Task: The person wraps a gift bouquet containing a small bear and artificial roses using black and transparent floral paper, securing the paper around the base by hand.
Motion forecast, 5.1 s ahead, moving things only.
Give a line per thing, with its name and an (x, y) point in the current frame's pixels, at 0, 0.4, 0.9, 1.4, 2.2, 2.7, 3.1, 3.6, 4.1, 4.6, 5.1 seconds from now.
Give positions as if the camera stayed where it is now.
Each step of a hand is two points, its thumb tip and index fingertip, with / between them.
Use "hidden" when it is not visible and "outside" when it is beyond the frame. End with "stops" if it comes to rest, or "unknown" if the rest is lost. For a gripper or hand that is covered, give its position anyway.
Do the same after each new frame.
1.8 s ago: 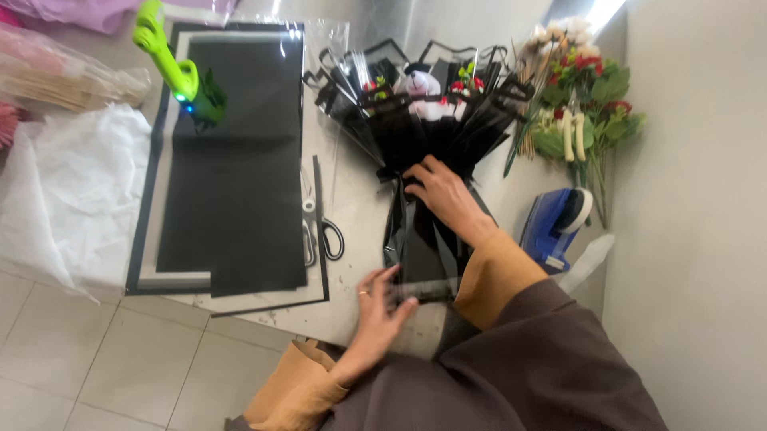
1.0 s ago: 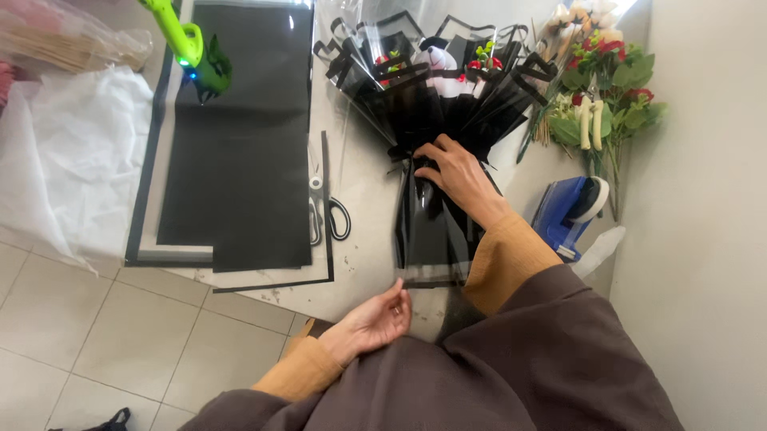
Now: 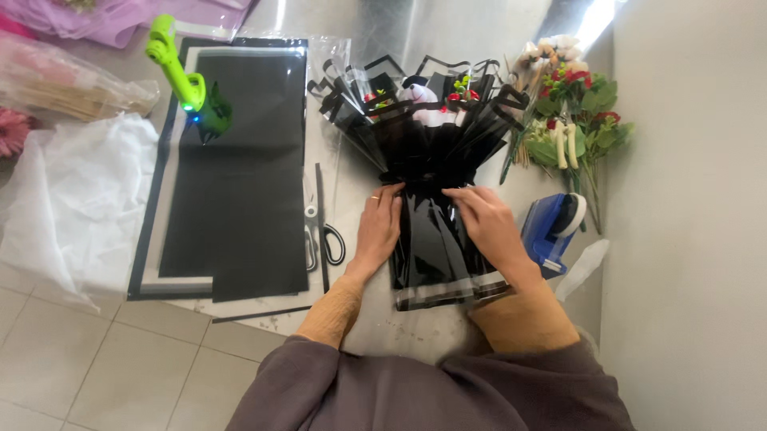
black-wrapped bouquet with bear and roses: (427, 162) (433, 156) (403, 103) stops
black and transparent floral paper piece: (264, 245) (264, 245) (266, 242) (268, 244) (373, 217) (373, 192) (396, 252) (424, 258) (379, 232) (391, 169) (364, 203)
left hand: (397, 198)/(402, 183) (384, 195)/(391, 179) (268, 291)/(259, 278) (246, 300)/(235, 280) (319, 221)/(311, 200) (294, 139)/(340, 134) (379, 198)/(399, 180) (376, 286)/(421, 219) (350, 206)/(338, 220) (353, 159)/(347, 155) (344, 182)/(327, 166)
right hand: (456, 198)/(443, 190) (506, 215)/(496, 211) (422, 299)/(405, 292) (319, 307)/(313, 283) (454, 183)/(458, 180) (458, 280)/(427, 275) (415, 320)/(401, 313) (447, 263)/(475, 237) (445, 234)/(450, 222) (462, 174)/(462, 183) (462, 184)/(464, 184)

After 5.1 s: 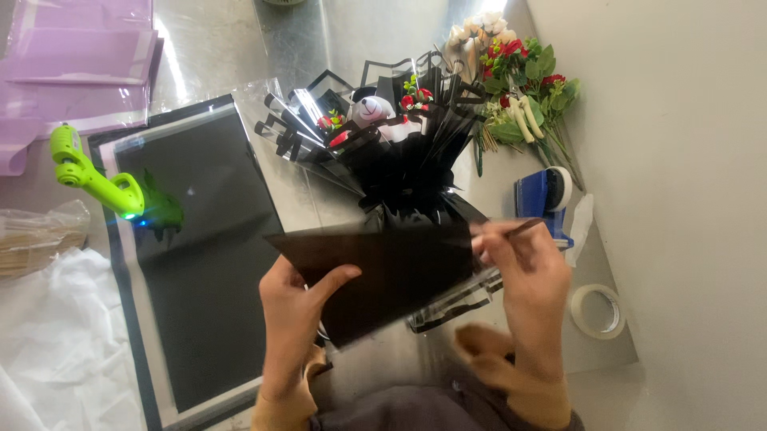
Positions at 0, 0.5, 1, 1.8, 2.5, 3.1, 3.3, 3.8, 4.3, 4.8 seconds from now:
black and transparent floral paper piece: (389, 275) (381, 209) (392, 263) (399, 267) (405, 299) (400, 302) (402, 301) (407, 275) (413, 282) (420, 299)
left hand: (362, 264)/(336, 252) (329, 197)/(316, 210) (392, 270)/(383, 271) (394, 281)/(390, 277) (407, 310)/(402, 308) (407, 316)/(384, 318) (415, 319)/(392, 312) (412, 302)/(407, 296) (416, 300)/(414, 288) (413, 307)/(415, 304)
right hand: (489, 231)/(487, 227) (431, 174)/(437, 180) (406, 291)/(417, 280) (411, 285)/(410, 283) (420, 304)/(422, 300) (420, 312)/(421, 312) (418, 306)/(418, 305) (427, 292)/(432, 292) (432, 291)/(432, 291) (433, 306)/(434, 304)

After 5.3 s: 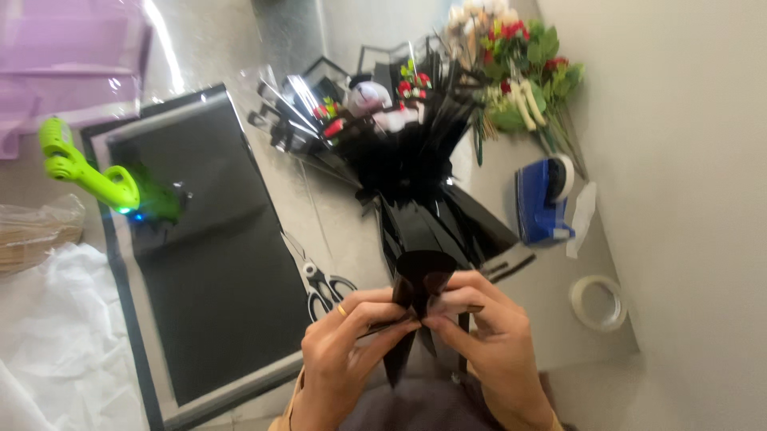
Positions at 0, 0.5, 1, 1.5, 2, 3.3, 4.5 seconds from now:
black and transparent floral paper piece: (419, 305) (407, 309) (406, 312) (415, 291) (436, 285) (414, 255) (480, 294)
left hand: (412, 321)/(403, 312) (403, 317)/(368, 278) (400, 322)/(357, 263) (410, 291)/(382, 241) (433, 247)/(409, 198) (358, 219)/(336, 223) (484, 286)/(465, 231)
right hand: (426, 315)/(430, 316) (422, 318)/(427, 316) (420, 319)/(424, 319) (422, 292)/(431, 281) (438, 261)/(439, 235) (489, 314)/(495, 319) (498, 275)/(487, 269)

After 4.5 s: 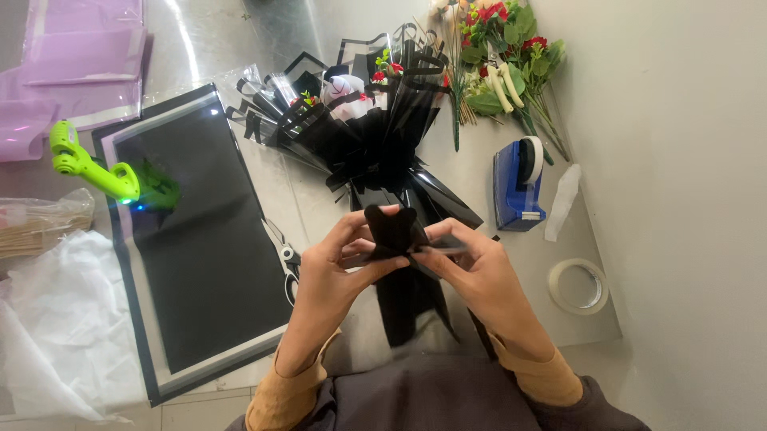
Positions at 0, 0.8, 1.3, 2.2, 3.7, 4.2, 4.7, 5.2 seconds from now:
black and transparent floral paper piece: (403, 269) (396, 263) (401, 257) (404, 261) (422, 275) (418, 269) (422, 293) (431, 292)
left hand: (406, 262)/(387, 209) (387, 242)/(363, 208) (387, 218)/(364, 194) (406, 237)/(390, 218) (423, 260)/(410, 199) (424, 232)/(400, 173) (419, 244)/(393, 170) (422, 246)/(400, 176)
right hand: (420, 252)/(414, 247) (493, 215)/(487, 204) (528, 211)/(533, 209) (510, 249)/(520, 241) (432, 258)/(446, 188) (459, 300)/(451, 287) (433, 250)/(439, 239) (435, 244)/(454, 233)

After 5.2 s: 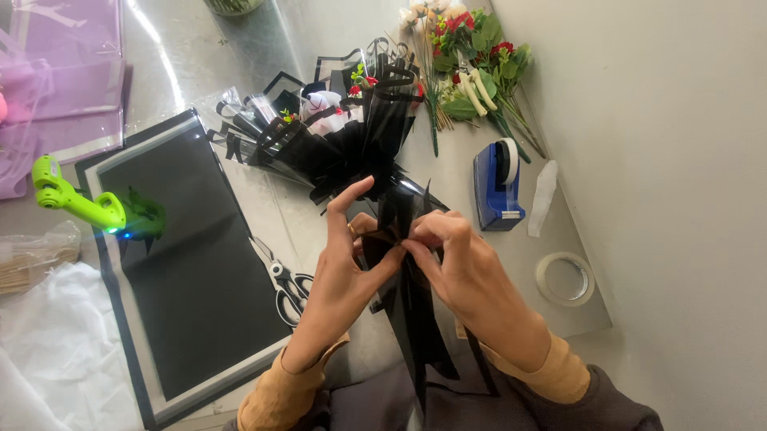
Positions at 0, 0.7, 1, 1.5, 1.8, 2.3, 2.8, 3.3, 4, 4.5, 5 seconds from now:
black-wrapped bouquet with bear and roses: (350, 156) (350, 156) (350, 156) (350, 156) (344, 165) (343, 167) (343, 167) (343, 167) (346, 168) (341, 171) (339, 170)
black and transparent floral paper piece: (410, 293) (387, 283) (396, 283) (312, 301) (306, 327) (404, 280) (406, 267) (417, 253) (413, 251) (401, 249) (393, 249)
left hand: (399, 249)/(372, 183) (371, 234)/(328, 169) (378, 238)/(354, 199) (289, 256)/(290, 258) (302, 260)/(299, 267) (394, 215)/(379, 222) (396, 214)/(383, 208) (414, 226)/(407, 212) (386, 218)/(385, 202) (372, 214)/(379, 194) (367, 218)/(378, 191)
right hand: (411, 246)/(427, 233) (399, 232)/(438, 192) (380, 236)/(388, 234) (430, 171)/(429, 168) (396, 205)/(396, 211) (410, 209)/(399, 211) (391, 216)/(396, 218) (387, 200)/(390, 202) (388, 196)/(392, 193) (378, 195)/(387, 192) (378, 195)/(384, 193)

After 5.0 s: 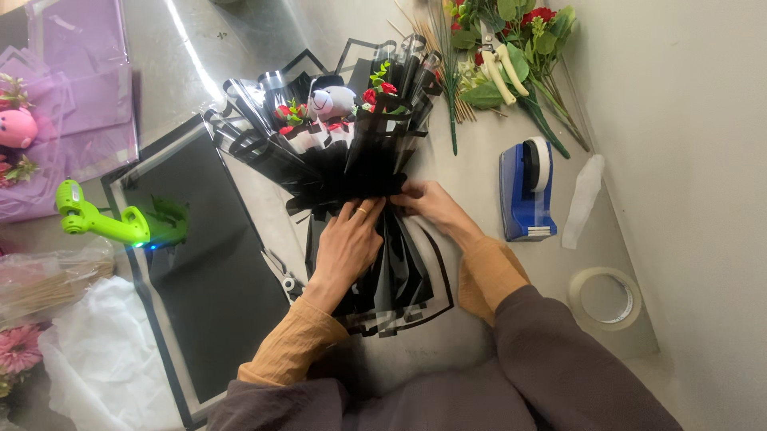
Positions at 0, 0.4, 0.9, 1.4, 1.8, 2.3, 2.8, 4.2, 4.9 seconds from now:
black and transparent floral paper piece: (403, 261) (394, 257) (388, 250) (391, 256) stops
left hand: (371, 232)/(382, 202) (363, 225)/(377, 197) (361, 217)/(371, 193) (359, 210)/(366, 202) (372, 218)/(370, 203) (372, 216)/(372, 201) (373, 215)/(375, 199) (376, 215)/(381, 195) (373, 217)/(381, 192)
right hand: (387, 200)/(394, 196) (384, 193)/(390, 190) (387, 193)/(388, 183) (551, 233)/(565, 222) (536, 222)/(538, 218) (540, 252)/(543, 252) (470, 258)/(466, 246) (390, 191)/(404, 160) (411, 191)/(416, 164)

